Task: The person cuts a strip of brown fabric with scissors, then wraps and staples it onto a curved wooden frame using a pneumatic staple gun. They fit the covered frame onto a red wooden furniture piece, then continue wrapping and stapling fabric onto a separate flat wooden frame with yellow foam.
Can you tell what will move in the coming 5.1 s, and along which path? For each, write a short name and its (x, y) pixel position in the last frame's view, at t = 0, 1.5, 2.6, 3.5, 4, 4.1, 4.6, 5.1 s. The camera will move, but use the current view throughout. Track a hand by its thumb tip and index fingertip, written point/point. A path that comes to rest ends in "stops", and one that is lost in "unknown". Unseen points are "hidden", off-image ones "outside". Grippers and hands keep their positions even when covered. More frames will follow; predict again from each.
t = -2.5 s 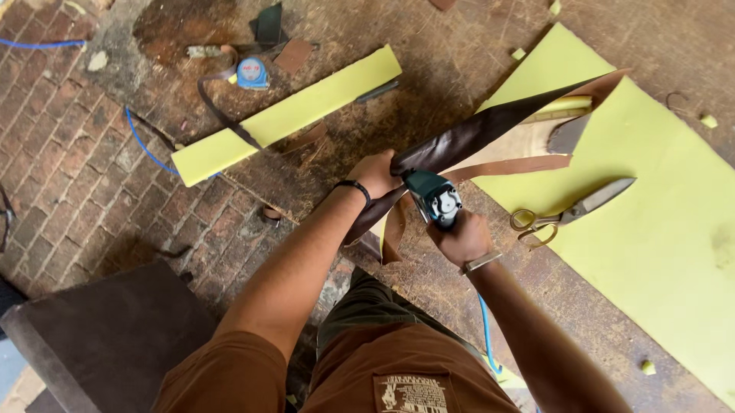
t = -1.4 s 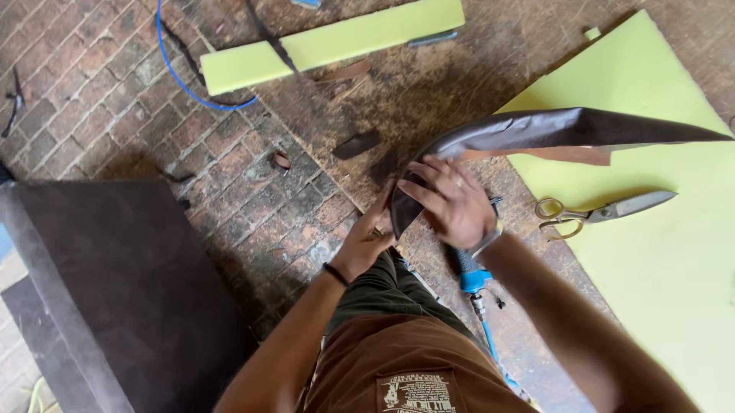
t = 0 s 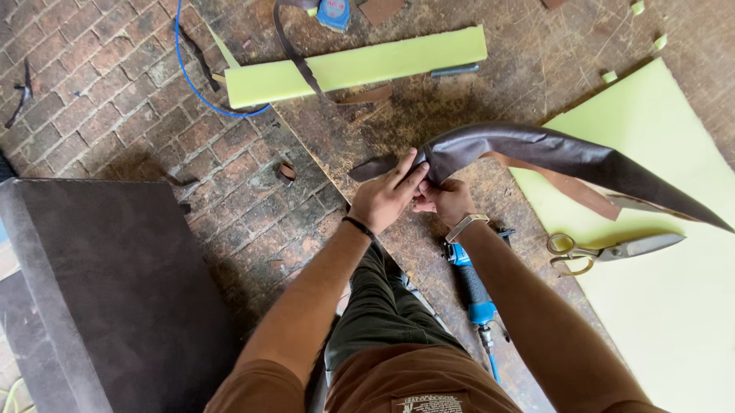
curved wooden frame with brown fabric: (534, 153) (546, 95) (545, 96) (559, 153) (567, 150) (565, 147) (564, 142) (568, 127)
blue pneumatic staple gun: (473, 275) (479, 256) (439, 151) (478, 254) (478, 254) (478, 254) (478, 254) (489, 221)
left hand: (409, 187)/(422, 167) (402, 144)/(383, 135) (401, 154)/(383, 135) (486, 138)/(498, 104) (496, 127)/(508, 113) (469, 124)/(475, 114) (445, 152)/(456, 118) (442, 141)/(454, 99)
right hand: (422, 181)/(419, 185) (457, 280)/(494, 249) (422, 159)/(439, 139) (483, 163)/(483, 166) (474, 160)/(483, 158) (471, 162)/(477, 160) (476, 170)/(489, 172) (471, 244)/(491, 232)

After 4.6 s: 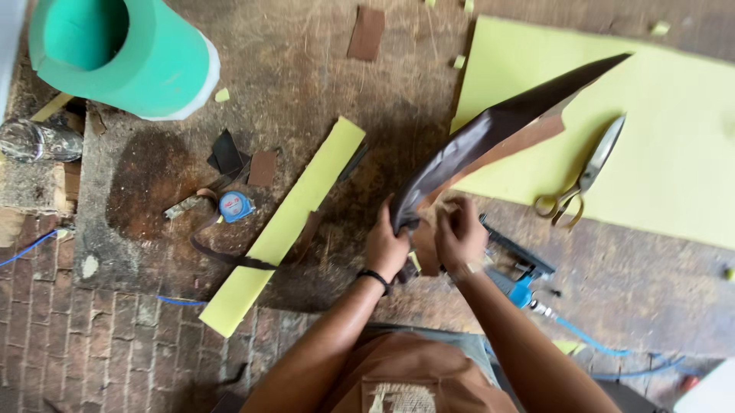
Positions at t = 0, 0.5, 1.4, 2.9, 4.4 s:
curved wooden frame with brown fabric: (477, 140) (470, 135) (463, 136) (471, 145) (457, 196)
blue pneumatic staple gun: (511, 270) (483, 234) (438, 213) (469, 235) (537, 230)
left hand: (405, 223)/(388, 191) (396, 220)/(374, 183) (392, 225)/(373, 193) (406, 198)/(394, 177) (530, 126)/(524, 135)
right hand: (438, 211)/(448, 203) (488, 266)/(493, 242) (449, 233)/(453, 222) (479, 259)/(474, 221) (575, 136)/(559, 134)

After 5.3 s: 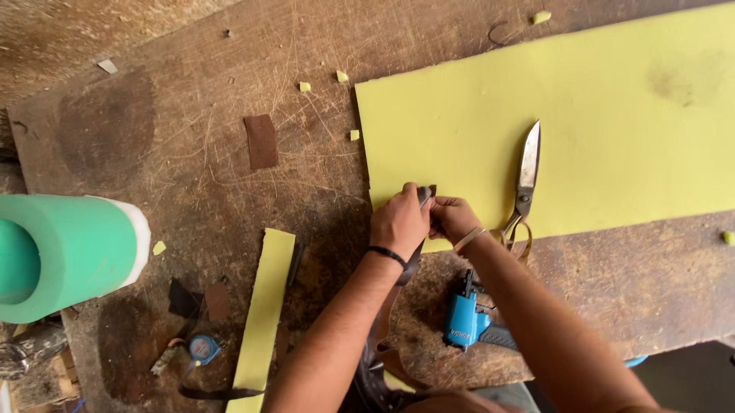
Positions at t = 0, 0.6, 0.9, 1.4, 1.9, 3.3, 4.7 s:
curved wooden frame with brown fabric: (385, 304) (371, 304) (374, 312) (371, 316) (372, 320) (376, 312) (360, 310)
blue pneumatic staple gun: (473, 321) (480, 333) (479, 323) (431, 224) (441, 221) (471, 296) (406, 288)
left hand: (429, 204)/(412, 198) (406, 200)/(380, 192) (408, 202)/(378, 188) (378, 199)/(376, 192) (397, 206)/(380, 193) (374, 273)/(371, 243) (363, 280)/(345, 254)
right hand: (426, 203)/(420, 212) (467, 314)/(484, 312) (485, 335)/(494, 304) (425, 235)/(445, 229) (438, 245)/(455, 235) (405, 245)/(400, 239) (408, 312)/(416, 287)

